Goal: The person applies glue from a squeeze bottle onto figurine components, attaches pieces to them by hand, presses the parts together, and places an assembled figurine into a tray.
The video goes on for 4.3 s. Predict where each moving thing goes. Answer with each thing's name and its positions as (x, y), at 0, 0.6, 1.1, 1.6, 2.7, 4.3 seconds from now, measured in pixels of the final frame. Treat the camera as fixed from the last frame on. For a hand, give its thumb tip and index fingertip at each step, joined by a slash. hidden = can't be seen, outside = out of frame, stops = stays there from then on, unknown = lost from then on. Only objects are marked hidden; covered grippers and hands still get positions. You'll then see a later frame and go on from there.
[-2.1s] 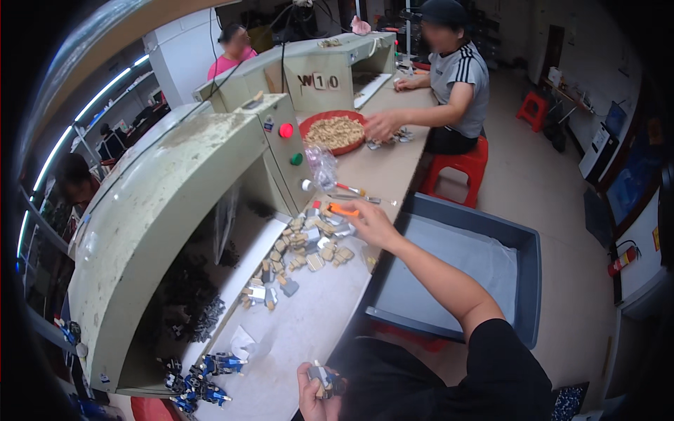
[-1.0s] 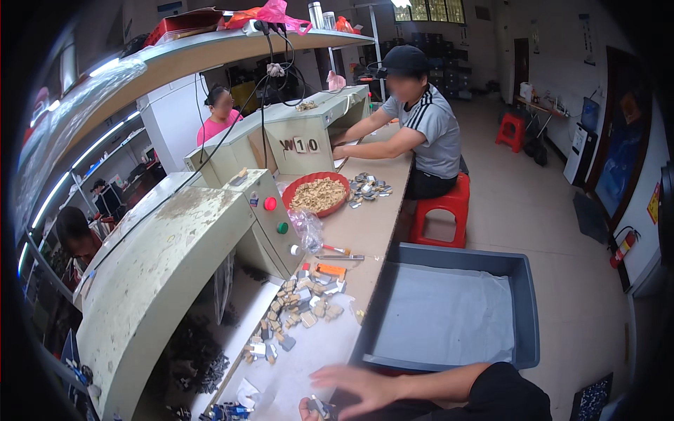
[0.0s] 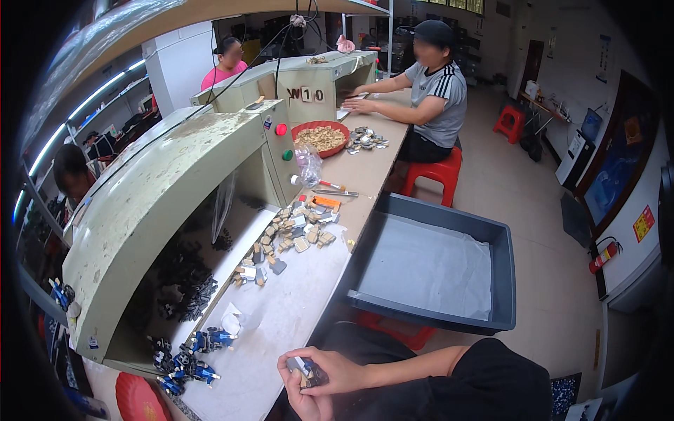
blue figurine with grey and tan back panel: (306, 373) (310, 372) (307, 365) (315, 355) (312, 374) (313, 376)
left hand: (291, 373)/(282, 354) (300, 370)/(292, 355) (294, 370)/(286, 356) (304, 352)/(298, 342) (300, 376)/(288, 360) (301, 375)/(293, 361)
right hand: (304, 392)/(290, 353) (307, 389)/(294, 353) (316, 378)/(293, 342) (330, 152)/(333, 141) (313, 392)/(295, 356) (311, 393)/(298, 358)

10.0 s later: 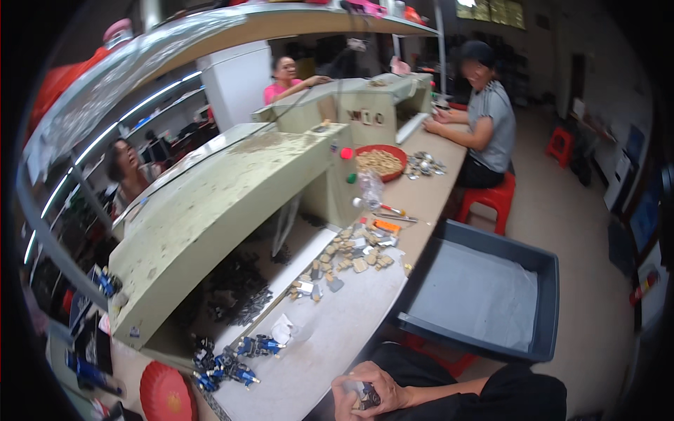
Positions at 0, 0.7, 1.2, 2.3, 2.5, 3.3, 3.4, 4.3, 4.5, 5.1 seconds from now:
blue figurine with grey and tan back panel: (363, 395) (385, 380) (361, 381) (355, 375) (351, 375) (356, 375) (356, 376) (353, 376) (356, 375) (390, 420)
left hand: (354, 391)/(348, 377) (376, 379)/(373, 364) (350, 379)/(342, 365) (346, 377)/(342, 361) (341, 379)/(340, 362) (350, 375)/(343, 361) (347, 377)/(344, 362) (365, 394)/(332, 368) (369, 398)/(345, 370) outside/(390, 414)
right hand: (352, 409)/(354, 377) (367, 397)/(380, 363) (353, 396)/(352, 363) (359, 394)/(351, 359) (357, 393)/(348, 360) (353, 395)/(349, 361) (355, 397)/(351, 361) (356, 393)/(360, 360) (357, 393)/(362, 360) outside/(395, 408)

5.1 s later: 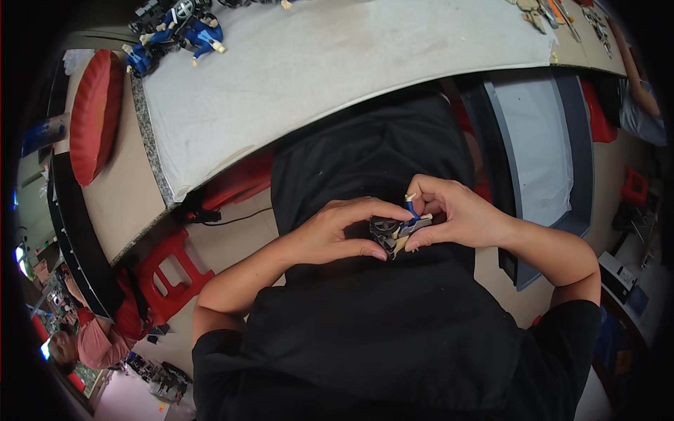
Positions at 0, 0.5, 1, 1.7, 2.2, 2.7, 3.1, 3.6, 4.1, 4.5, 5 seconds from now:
blue figurine with grey and tan back panel: (398, 229) (387, 246) (385, 236) (432, 204) (510, 96) (499, 93) hidden hidden hidden hidden hidden
translucent glue squeeze bottle: outside outside outside outside outside outside outside outside outside outside (409, 40)
blue figurine on wheeled base: hidden hidden hidden hidden hidden hidden hidden hidden outside (296, 18) (311, 40)
left hand: (382, 263)/(402, 216) (370, 275)/(393, 236) (373, 267)/(397, 220) (420, 208)/(428, 142) (424, 162)/(435, 158) (319, 126)/(316, 137) outside outside outside (291, 35)/outside (300, 81)/(299, 68)
right hand: (410, 241)/(417, 214) (393, 257)/(405, 237) (392, 247)/(403, 227) (434, 223)/(441, 175) (502, 98)/(512, 90) (488, 91)/(491, 90) (519, 74)/(524, 68) (358, 16)/outside (363, 7)/outside outside (410, 41)/(393, 25)

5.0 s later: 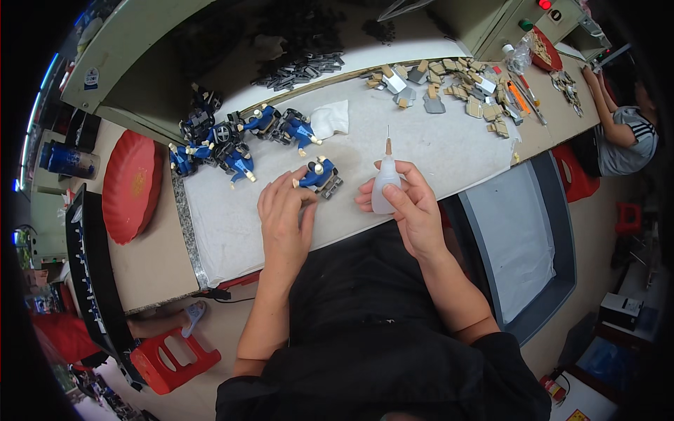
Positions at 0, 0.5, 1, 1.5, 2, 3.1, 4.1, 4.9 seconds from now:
translucent glue squeeze bottle: (386, 187) (409, 185) (402, 173) (356, 189) (330, 195) (338, 204) (404, 156) (434, 198)
crumpled white tissue: (269, 47) (269, 47) (284, 34) (341, 123) (319, 116) (328, 117) hidden hidden
left hand: (312, 207)/(311, 199) (266, 82)/(263, 74) (267, 40)/(270, 45) (305, 147)/(329, 141) (297, 139)/(304, 148) (302, 155)/(319, 145) (323, 199)/(302, 146) (325, 204)/(321, 172)
right hand: (388, 185)/(378, 166) (410, 175)/(399, 152) (397, 160)/(390, 143) (346, 160)/(338, 160) (316, 159)/(311, 166) (327, 162)/(323, 186) (396, 157)/(396, 142) (431, 209)/(445, 188)

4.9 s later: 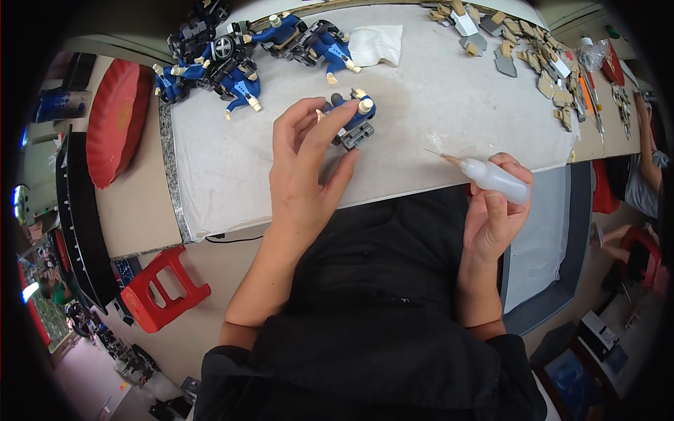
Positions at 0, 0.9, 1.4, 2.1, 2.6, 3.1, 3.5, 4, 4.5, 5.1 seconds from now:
translucent glue squeeze bottle: (493, 179) (430, 182) (430, 183) (431, 182) (432, 185) (398, 228) (390, 257) (381, 281) (378, 288) (376, 287)
slim metal craft knife: (597, 114) (597, 114) (597, 114) (597, 114) (597, 114) (583, 86) (590, 109) (435, 251) (436, 239) (434, 254)
left hand: (349, 152)/(353, 109) (350, 153)/(366, 115) unknown
right hand: (484, 190)/(504, 168) (404, 195)/(442, 170) (403, 197)/(440, 172) (406, 197)/(443, 172) (413, 199)/(459, 189) (589, 93)/(592, 89) (591, 133)/(592, 116) (440, 263)/(417, 247) (449, 254)/(426, 240) (448, 263)/(422, 250)

